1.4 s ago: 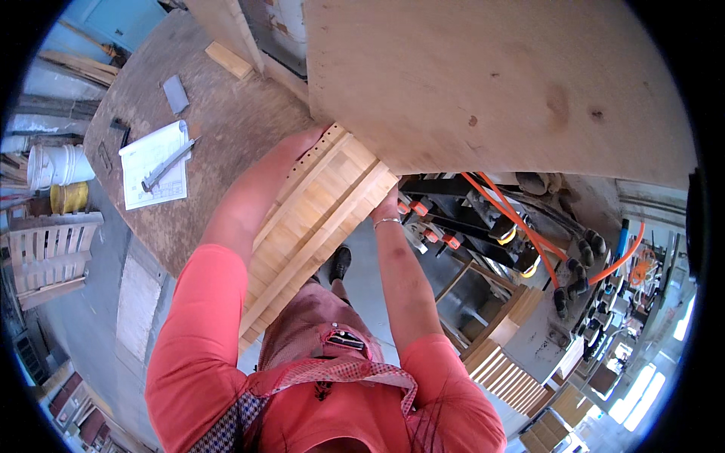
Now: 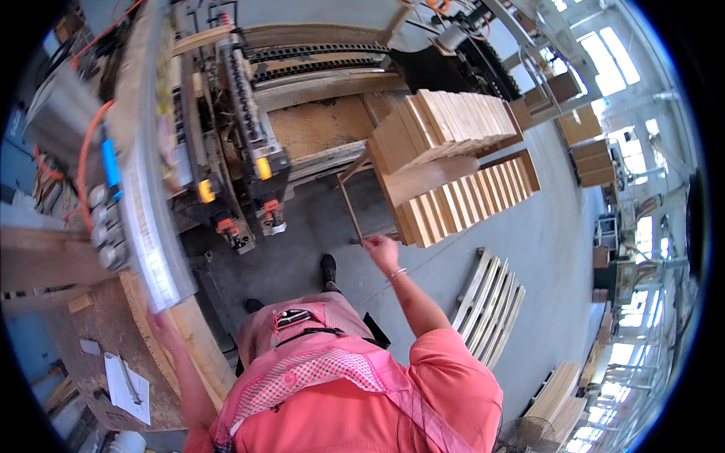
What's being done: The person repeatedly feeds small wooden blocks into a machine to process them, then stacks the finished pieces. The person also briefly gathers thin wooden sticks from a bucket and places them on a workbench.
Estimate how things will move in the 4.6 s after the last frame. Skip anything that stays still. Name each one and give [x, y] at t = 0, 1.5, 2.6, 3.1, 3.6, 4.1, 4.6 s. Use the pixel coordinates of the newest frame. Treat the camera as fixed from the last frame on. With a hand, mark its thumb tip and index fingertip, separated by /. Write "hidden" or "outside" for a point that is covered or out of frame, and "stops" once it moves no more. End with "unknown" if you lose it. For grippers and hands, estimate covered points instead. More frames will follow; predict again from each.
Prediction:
small wooden block: [202, 40] [202, 40] [242, 105] [245, 130] [241, 149] [234, 146] [238, 143]
small wooden block: hidden [266, 57] [256, 77] [243, 60] [195, 50] [194, 48] [189, 50]
left hand: [156, 309]/[150, 302] [276, 171]/[274, 161] [256, 89]/[241, 84] [230, 115]/[234, 107] [242, 138]/[237, 137] stops
right hand: [365, 243]/[369, 242] [285, 65]/[282, 49] [273, 87]/[255, 85] [263, 68]/[263, 57] [208, 55]/[210, 44] [204, 52]/[208, 42] [195, 55]/[201, 42]

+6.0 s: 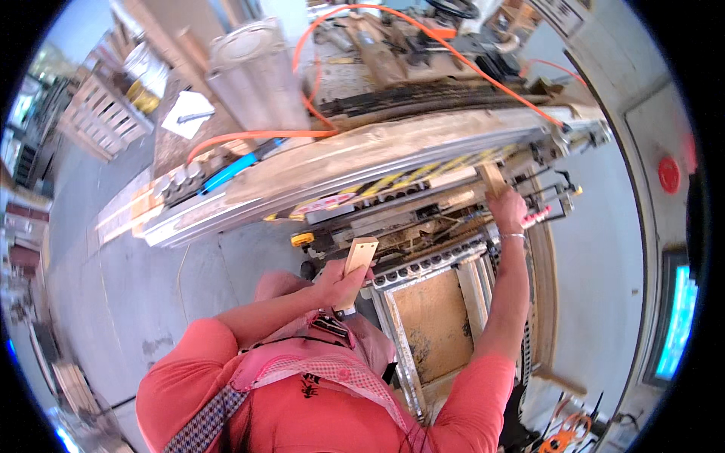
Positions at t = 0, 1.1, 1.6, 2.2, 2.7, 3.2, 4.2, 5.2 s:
small wooden block: [357, 268] [252, 168] [278, 159] [272, 156] hidden hidden hidden hidden
left hand: [364, 268]/[372, 266] [248, 161]/[250, 160] [273, 154]/[270, 150] [258, 165]/[251, 148] [344, 294]/[346, 275] [347, 289]/[351, 276] stops
right hand: [488, 192]/[504, 196] [518, 208]/[524, 208] [510, 217]/[517, 215] [499, 198]/[511, 196] [483, 192]/[498, 189] [484, 193]/[496, 191] [485, 194]/[487, 193] [481, 190]/[482, 188]

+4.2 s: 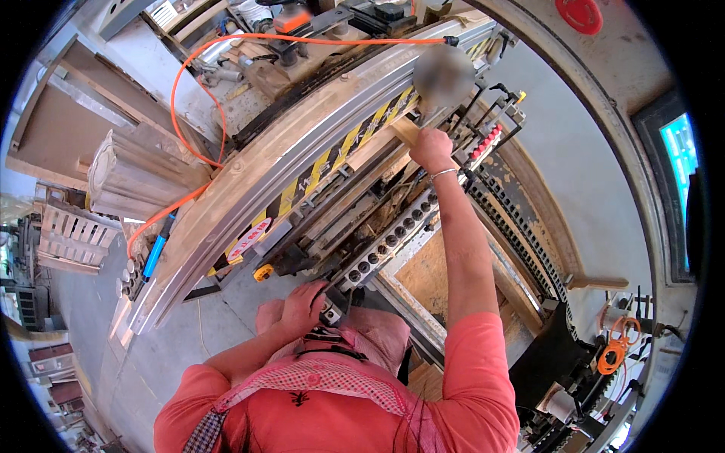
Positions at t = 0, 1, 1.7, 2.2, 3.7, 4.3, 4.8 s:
small wooden block: [409, 134] [411, 136] [428, 148] [428, 148] [428, 148] [407, 134] [365, 246]
small wooden block: hidden hidden hidden hidden [438, 214] [417, 133] [385, 242]
left hand: [322, 299]/[324, 285] [319, 296]/[321, 281] [319, 276]/[327, 260] [315, 264]/[324, 249] [317, 294]/[324, 280] [320, 299]/[322, 280] [389, 261]/[392, 237]
right hand: [420, 147]/[422, 145] [415, 146]/[416, 143] [382, 402]/[386, 403] [381, 449]/[387, 452] [444, 242]/[457, 232] [425, 154]/[435, 144] [392, 276]/[402, 252]

